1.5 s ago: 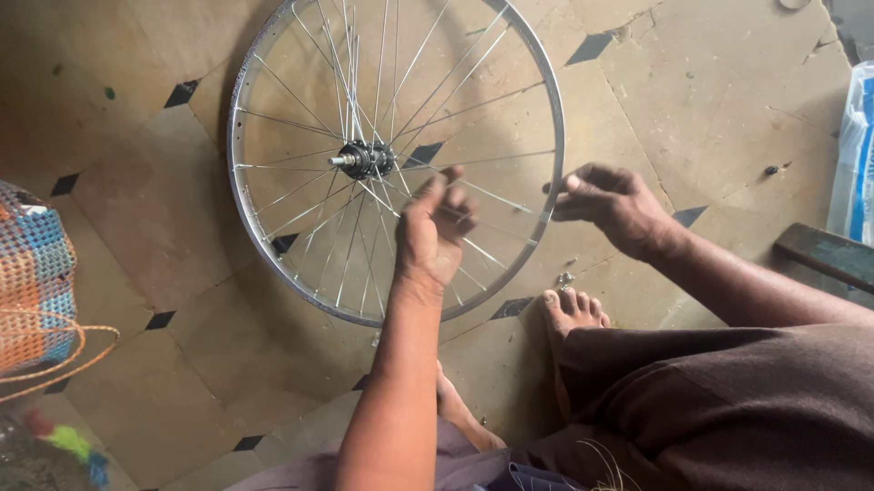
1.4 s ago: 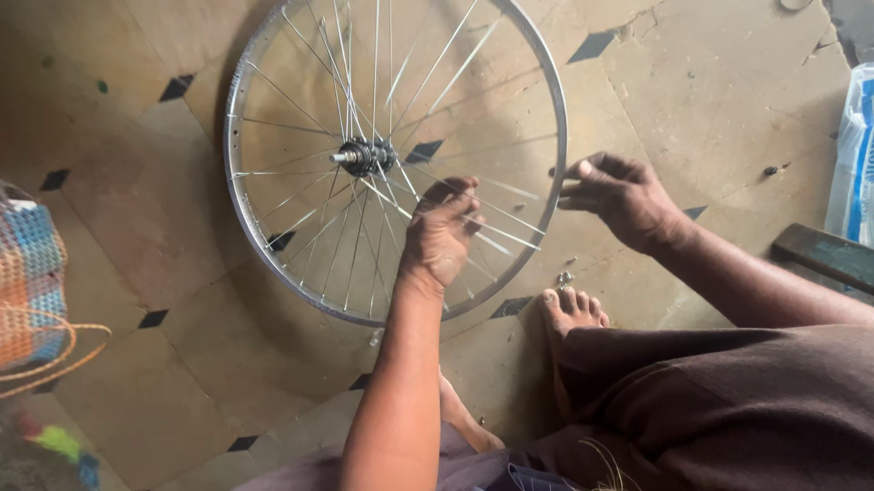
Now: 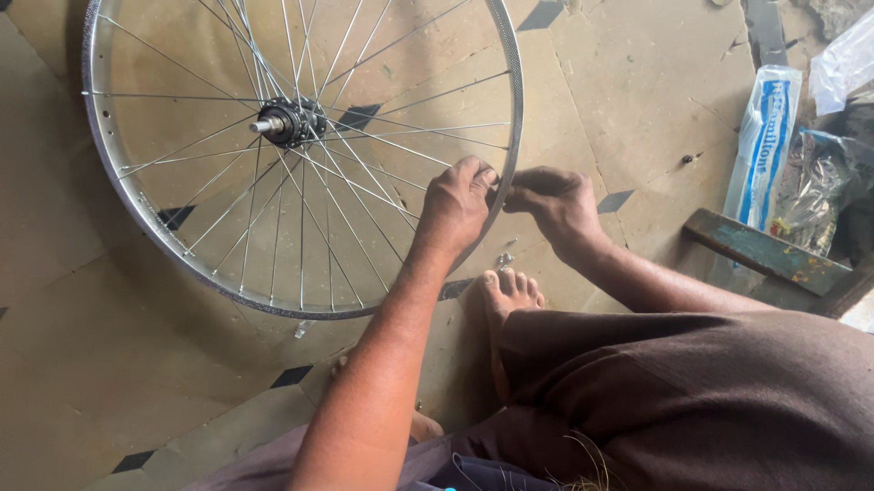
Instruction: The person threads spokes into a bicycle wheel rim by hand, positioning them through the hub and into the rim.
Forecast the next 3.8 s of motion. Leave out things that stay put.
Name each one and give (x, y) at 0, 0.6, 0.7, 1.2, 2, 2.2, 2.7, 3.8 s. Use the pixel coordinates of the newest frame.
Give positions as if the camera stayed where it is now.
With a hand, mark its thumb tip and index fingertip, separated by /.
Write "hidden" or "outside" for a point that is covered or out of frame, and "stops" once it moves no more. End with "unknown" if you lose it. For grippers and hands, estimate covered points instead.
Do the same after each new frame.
silver spoked bicycle wheel: (300, 120) (302, 118) (303, 120) (307, 119) (336, 104) (333, 101) (335, 101) (306, 134)
left hand: (492, 168)/(485, 173) (492, 168)/(486, 175) (492, 169)/(487, 175) (488, 170)/(479, 162) (493, 173)/(487, 160) (491, 174)/(489, 161) (494, 174)/(488, 165) (425, 174)/(406, 196)
right hand: (508, 193)/(507, 185) (507, 188)/(509, 169) (514, 184)/(510, 171) (536, 167)/(522, 165) (542, 165)/(523, 168) (537, 158)/(524, 165) (538, 163)/(519, 170) (543, 176)/(549, 173)

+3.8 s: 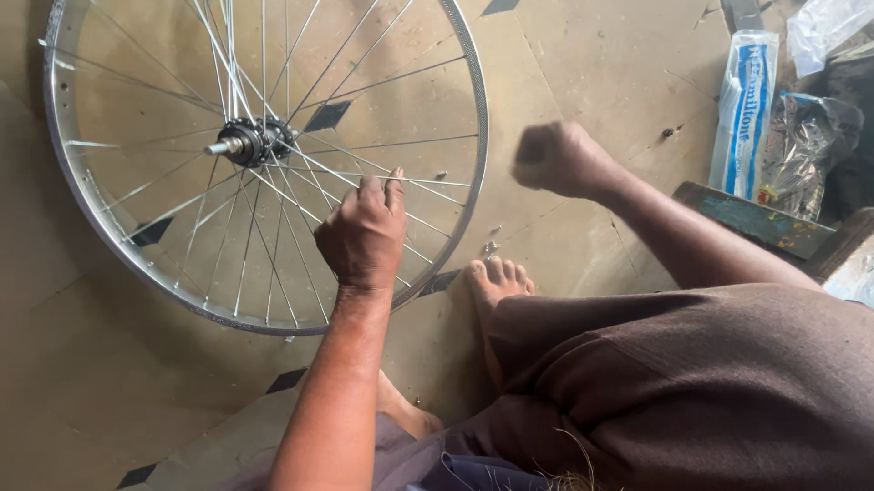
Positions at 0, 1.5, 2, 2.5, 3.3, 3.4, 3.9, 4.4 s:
silver spoked bicycle wheel: (265, 139) (261, 138) (262, 141) (262, 142) (269, 114) (261, 141) (241, 125) (231, 117)
left hand: (397, 173)/(379, 198) (463, 172)/(465, 173) (462, 174)/(464, 176) (459, 177)/(461, 178) (466, 168)/(445, 137) (462, 179)/(440, 132) (446, 181)/(442, 102) (441, 183)/(442, 102)
right hand: (519, 168)/(524, 164) (483, 186)/(485, 180) (476, 188)/(483, 157) (483, 183)/(484, 175) (497, 175)/(494, 167) (487, 189)/(484, 180) (461, 192)/(453, 181) (453, 199)/(451, 180)

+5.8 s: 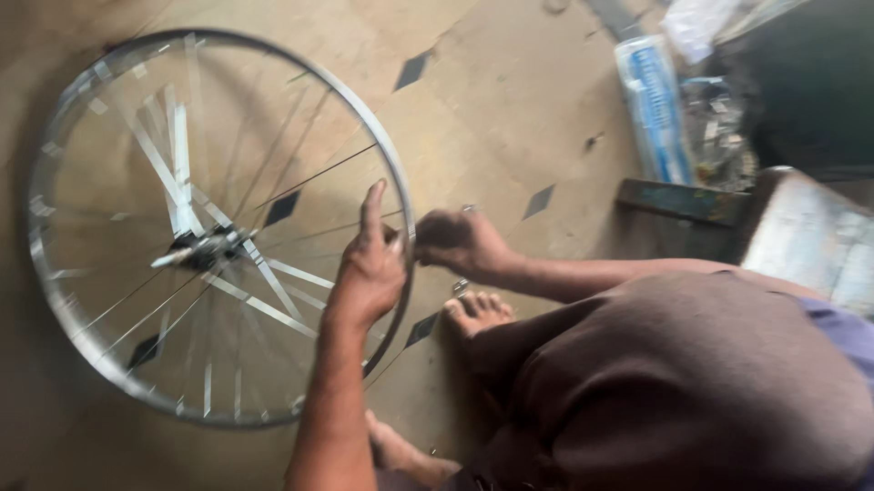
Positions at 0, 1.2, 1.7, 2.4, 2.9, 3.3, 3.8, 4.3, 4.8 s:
silver spoked bicycle wheel: (218, 237) (222, 237) (225, 237) (226, 238) (232, 236) (218, 243) (248, 234) (247, 243) (239, 233)
left hand: (396, 237)/(373, 179) (400, 241)/(382, 182) (403, 243)/(384, 178) (401, 238)/(378, 178) (406, 236)/(382, 176) (406, 259)/(393, 206) (403, 273)/(384, 247) (283, 230)/(250, 225) (242, 207)/(228, 192)
right hand: (419, 258)/(416, 241) (425, 255)/(424, 240) (426, 250)/(426, 240) (422, 252)/(423, 235) (428, 243)/(426, 230) (483, 202)/(479, 190) (493, 194)/(496, 190) (440, 208)/(436, 206) (433, 200)/(433, 202)

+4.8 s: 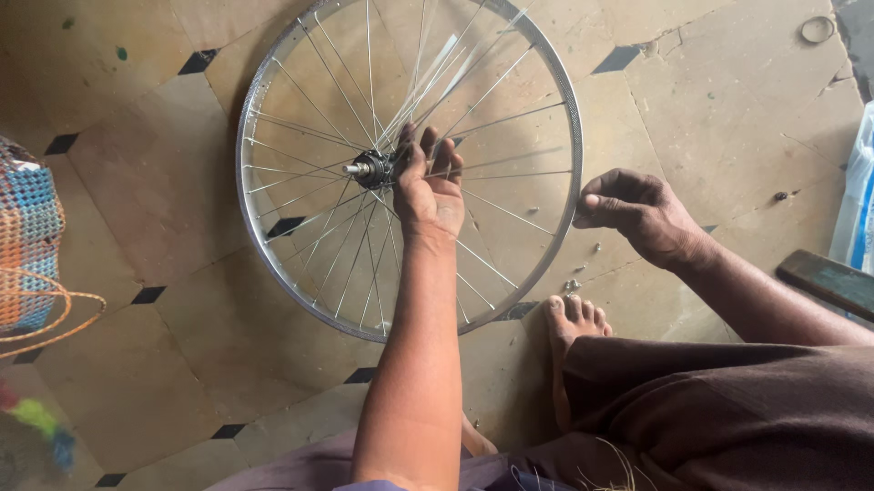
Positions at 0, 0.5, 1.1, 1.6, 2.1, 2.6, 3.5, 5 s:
silver spoked bicycle wheel: (404, 164) (403, 163) (403, 164) (413, 169) (405, 177) (406, 178) (402, 180) (402, 186)
left hand: (413, 143)/(405, 126) (403, 142)/(401, 133) (448, 156)/(447, 132) (482, 192)/(467, 148) (539, 196)/(532, 193) (557, 213)/(552, 216) (559, 209)/(554, 216) (554, 216)/(545, 221)
right hand: (590, 198)/(585, 201) (590, 202)/(583, 204) (597, 194)/(590, 191) (577, 253)/(574, 252) (579, 233)/(579, 229) (577, 232)/(578, 227) (577, 230)/(581, 218) (613, 242)/(616, 247)

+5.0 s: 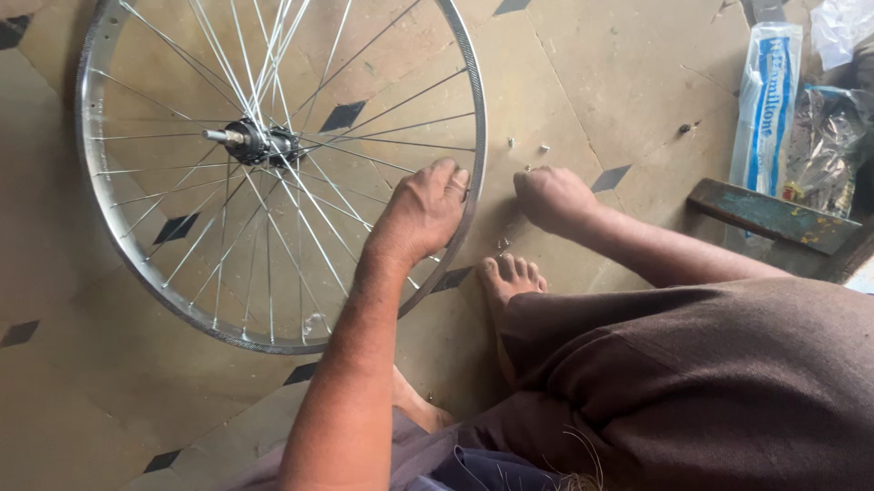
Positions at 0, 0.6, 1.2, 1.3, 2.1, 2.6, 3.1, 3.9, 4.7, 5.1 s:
left hand: (464, 171)/(456, 177) (470, 197)/(462, 182) (471, 154)/(471, 135) (472, 151)/(474, 144) (466, 159)/(470, 165) (463, 157)/(465, 164) (456, 159)/(457, 157) (458, 158)/(444, 85) (460, 160)/(433, 81) (463, 167)/(443, 85)
right hand: (525, 191)/(529, 196) (521, 138)/(508, 132) (499, 167)/(494, 156) (498, 168)/(494, 160) (486, 170)/(498, 145) (487, 169)/(492, 125) (485, 179)/(486, 167) (482, 180)/(486, 169) (480, 186)/(478, 157) (482, 183)/(480, 162)

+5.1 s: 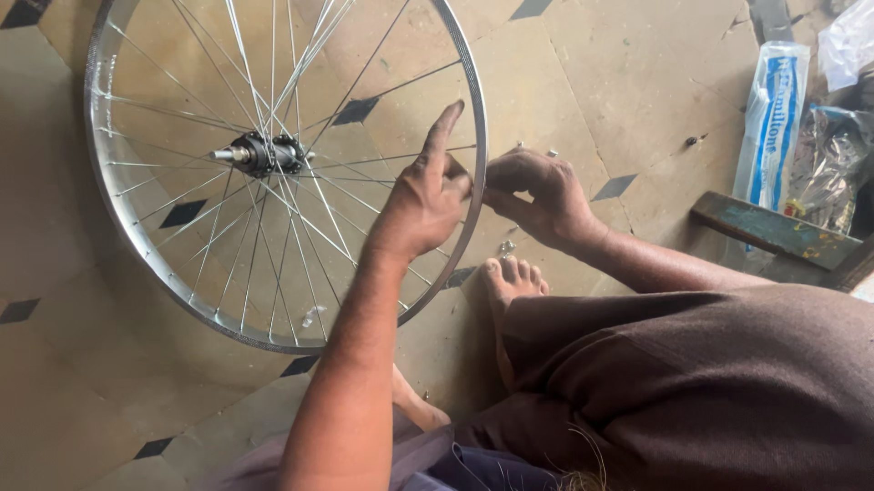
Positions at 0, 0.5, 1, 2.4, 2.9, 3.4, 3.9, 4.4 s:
silver spoked bicycle wheel: (281, 151) (284, 151) (284, 151) (291, 151) (279, 153) (290, 152) stops
left hand: (467, 182)/(449, 101) (467, 182)/(453, 101) (467, 182)/(457, 99) (473, 181)/(459, 106) (465, 218)/(467, 170) (310, 130)/(366, 145) (368, 164)/(375, 152) (282, 122)/(306, 115)
right hand: (485, 198)/(484, 178) (488, 198)/(490, 183) (485, 196)/(488, 184) (490, 192)/(493, 179) (531, 162)/(544, 156) (534, 169)/(540, 163) (540, 172)/(531, 162) (510, 191)/(502, 187)

